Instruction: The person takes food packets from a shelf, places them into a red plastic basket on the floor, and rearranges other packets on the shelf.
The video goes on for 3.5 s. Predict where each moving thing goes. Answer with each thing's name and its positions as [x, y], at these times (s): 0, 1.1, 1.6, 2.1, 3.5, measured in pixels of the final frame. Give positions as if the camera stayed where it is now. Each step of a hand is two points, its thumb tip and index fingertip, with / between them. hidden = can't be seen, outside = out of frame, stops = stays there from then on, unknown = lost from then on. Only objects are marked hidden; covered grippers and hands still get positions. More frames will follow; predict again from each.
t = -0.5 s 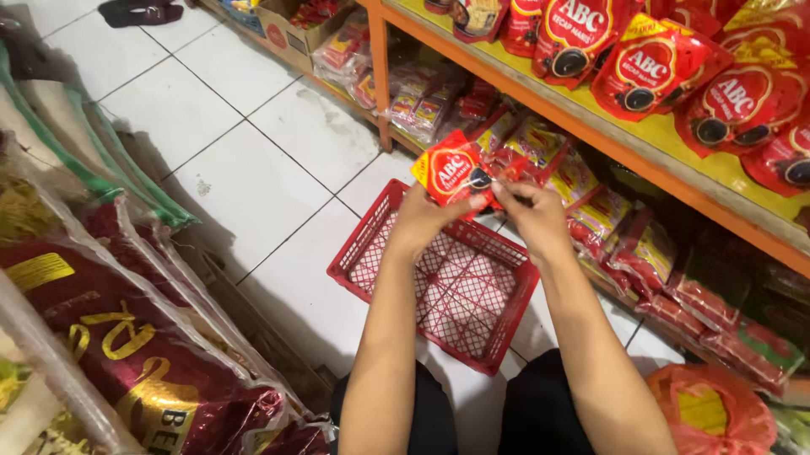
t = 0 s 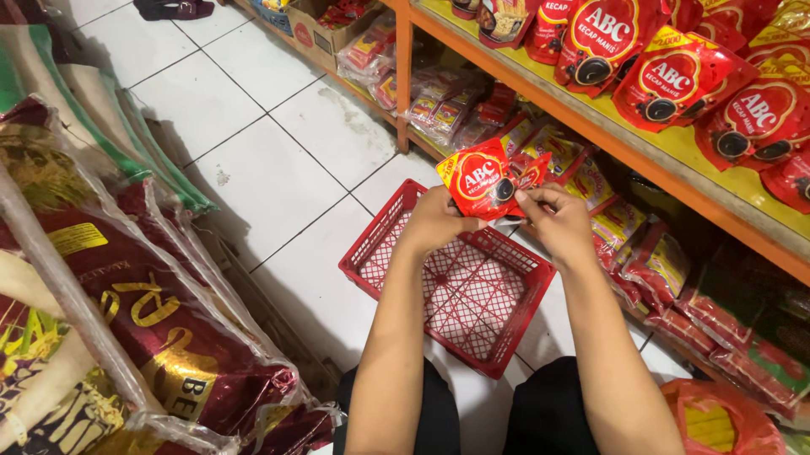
red ABC soy sauce pouch: [478, 181] [506, 172] [522, 179] [553, 188] [791, 144]
red ABC soy sauce pouch: [530, 174] [550, 165] [721, 105] [730, 95] [730, 95]
left hand: [483, 224]/[484, 198] [490, 153]/[498, 161] [506, 161]/[511, 178] [536, 165]/[543, 166] [683, 171]/[704, 144]
right hand: [518, 194]/[515, 201] [559, 176]/[561, 172] [710, 132]/[725, 132] [573, 187]/[571, 202] [700, 180]/[739, 185]

